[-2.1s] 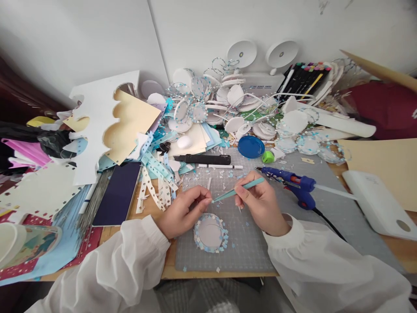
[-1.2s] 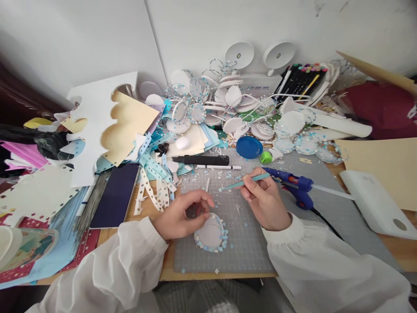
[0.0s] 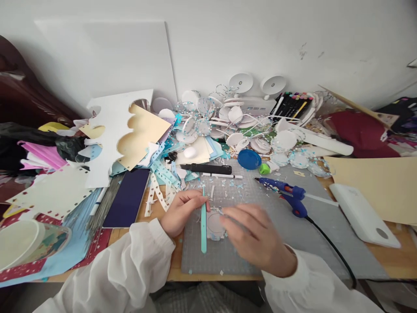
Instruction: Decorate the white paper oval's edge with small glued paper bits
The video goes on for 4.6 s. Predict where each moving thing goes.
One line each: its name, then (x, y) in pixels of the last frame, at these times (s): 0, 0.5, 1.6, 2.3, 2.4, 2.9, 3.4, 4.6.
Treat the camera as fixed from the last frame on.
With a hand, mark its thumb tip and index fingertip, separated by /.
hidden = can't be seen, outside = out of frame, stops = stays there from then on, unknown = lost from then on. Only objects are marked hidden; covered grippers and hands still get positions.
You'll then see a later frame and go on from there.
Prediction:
teal tweezers: (204, 223) (193, 223) (196, 219) (196, 220) (196, 220) (196, 220) (198, 221) (207, 219)
blue hot glue gun: (286, 190) (286, 190) (248, 185) (250, 184) (249, 184) (248, 185) (283, 179) (283, 183)
small blue paper bit: (204, 189) hidden (210, 195) (210, 196) (211, 196) (211, 196) (210, 196) hidden
left hand: (207, 197)/(207, 213) (208, 199)/(202, 216) (211, 201)/(204, 217) (210, 202)/(204, 218) (210, 202)/(204, 218) (211, 203)/(204, 219) (210, 202)/(206, 218) (207, 193)/(195, 209)
right hand: (232, 223)/(222, 225) (285, 204)/(293, 199) (241, 194)/(252, 197) (245, 193)/(251, 196) (246, 193)/(253, 196) (246, 193)/(252, 197) (269, 186)/(279, 185) (209, 208)/(202, 212)

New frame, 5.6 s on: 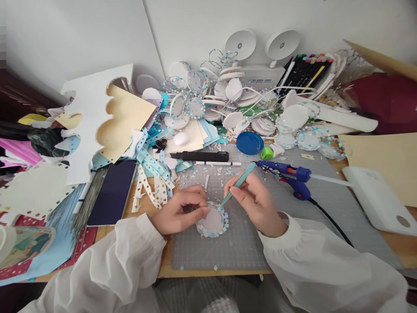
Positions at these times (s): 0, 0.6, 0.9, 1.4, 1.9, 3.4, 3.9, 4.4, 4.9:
teal tweezers: (238, 183) (237, 184) (235, 183) (234, 184) (238, 183) (238, 183) (254, 173) (238, 186) (254, 168)
left hand: (210, 211)/(205, 221) (211, 209)/(203, 221) (212, 210)/(204, 222) (212, 210)/(204, 222) (212, 210)/(203, 222) (208, 198)/(208, 203) (207, 201)/(209, 206) (211, 210)/(215, 218) (210, 208)/(210, 218)
right hand: (233, 187)/(229, 189) (230, 186)/(229, 189) (231, 185)/(229, 188) (229, 186)/(227, 189) (234, 185)/(232, 188) (231, 187)/(230, 186) (250, 173)/(249, 175) (230, 188)/(232, 191) (246, 170)/(245, 169)

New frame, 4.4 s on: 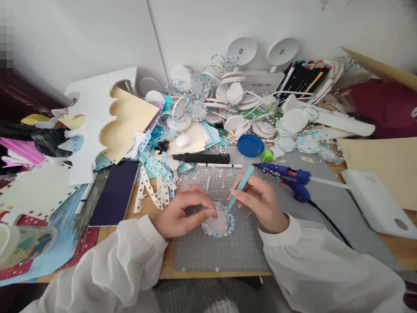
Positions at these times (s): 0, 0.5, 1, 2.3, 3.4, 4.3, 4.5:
teal tweezers: (240, 188) (256, 170) (241, 177) (244, 180) (235, 207) (244, 198) (242, 201)
small white paper bit: hidden hidden hidden hidden (213, 233) (209, 191) (208, 191)
left hand: (214, 211)/(218, 219) (212, 209)/(212, 219) (203, 195)/(206, 206) (211, 207)/(212, 193) (207, 201)/(210, 179) (205, 195)/(201, 181) (206, 197)/(201, 181)
right hand: (232, 190)/(234, 192) (247, 172)/(247, 171) (234, 177)/(236, 177) (239, 179)/(246, 179) (237, 208)/(242, 204) (232, 201)/(239, 201) (231, 203)/(236, 204)

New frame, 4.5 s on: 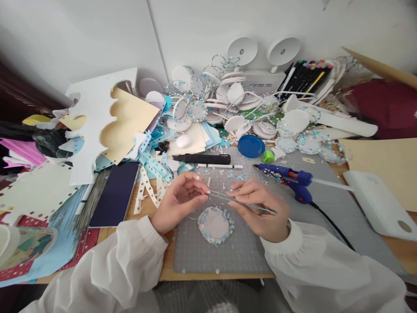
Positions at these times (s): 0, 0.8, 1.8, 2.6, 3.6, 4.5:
teal tweezers: (243, 203) (245, 196) (244, 195) (243, 192) (248, 194) (214, 233)
left hand: (207, 198)/(202, 183) (204, 191)/(196, 180) (208, 199)/(199, 184) (204, 188)/(208, 190) (197, 190)/(203, 196) (205, 209)/(203, 216)
right hand: (232, 205)/(237, 206) (235, 198)/(241, 196) (234, 197)/(241, 198) (240, 192)/(245, 193) (237, 195)/(245, 197) (220, 280)/(221, 277)

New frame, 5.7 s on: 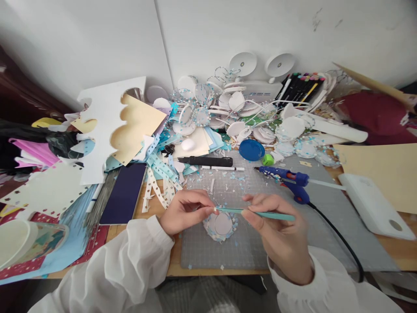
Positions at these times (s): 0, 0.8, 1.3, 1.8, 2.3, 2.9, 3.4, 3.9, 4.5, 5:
teal tweezers: (255, 213) (214, 233) (201, 219) (199, 220) (200, 224) (201, 226) (201, 228) (200, 226) stops
blue hot glue gun: (287, 178) (287, 178) (287, 178) (273, 177) (259, 175) (251, 181) (250, 181) (250, 182) (274, 169) (280, 176)
small white paper bit: (216, 210) (207, 193) (203, 185) (206, 186) (208, 190) (212, 194) (212, 194) (213, 193) (212, 191) (206, 189)
left hand: (216, 209)/(218, 215) (212, 202)/(205, 222) (208, 195)/(204, 217) (210, 195)/(203, 216) (213, 199)/(201, 220) (217, 205)/(204, 227) (217, 205)/(204, 227) (219, 205)/(204, 227) (216, 204)/(203, 224) (213, 199)/(207, 220)
right hand: (245, 210)/(252, 215) (217, 232)/(207, 235) (292, 193)/(313, 185) unknown

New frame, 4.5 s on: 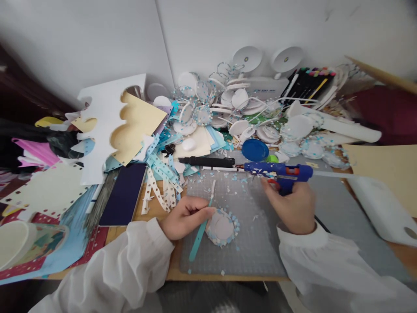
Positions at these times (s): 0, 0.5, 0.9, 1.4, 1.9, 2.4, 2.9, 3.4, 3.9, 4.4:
teal tweezers: (201, 230) (203, 229) (204, 231) (264, 203) (247, 188) (244, 189) (243, 188) (239, 189) stops
blue hot glue gun: (279, 173) (285, 180) stops
small white paper bit: (212, 195) (206, 193) (212, 197) (219, 204) (228, 212) (226, 213) stops
left hand: (217, 209)/(203, 229) (214, 204)/(207, 225) (208, 198)/(203, 217) (210, 197)/(209, 220) (221, 227)/(219, 229) (221, 219)/(214, 229) (221, 219)/(215, 230) stops
right hand: (264, 181)/(275, 190) (292, 205)/(300, 199) (219, 224)/(207, 215) (241, 194)/(237, 195) (243, 192)/(238, 194) (240, 192)/(235, 195) (239, 190)/(234, 193) (236, 191)/(231, 195) stops

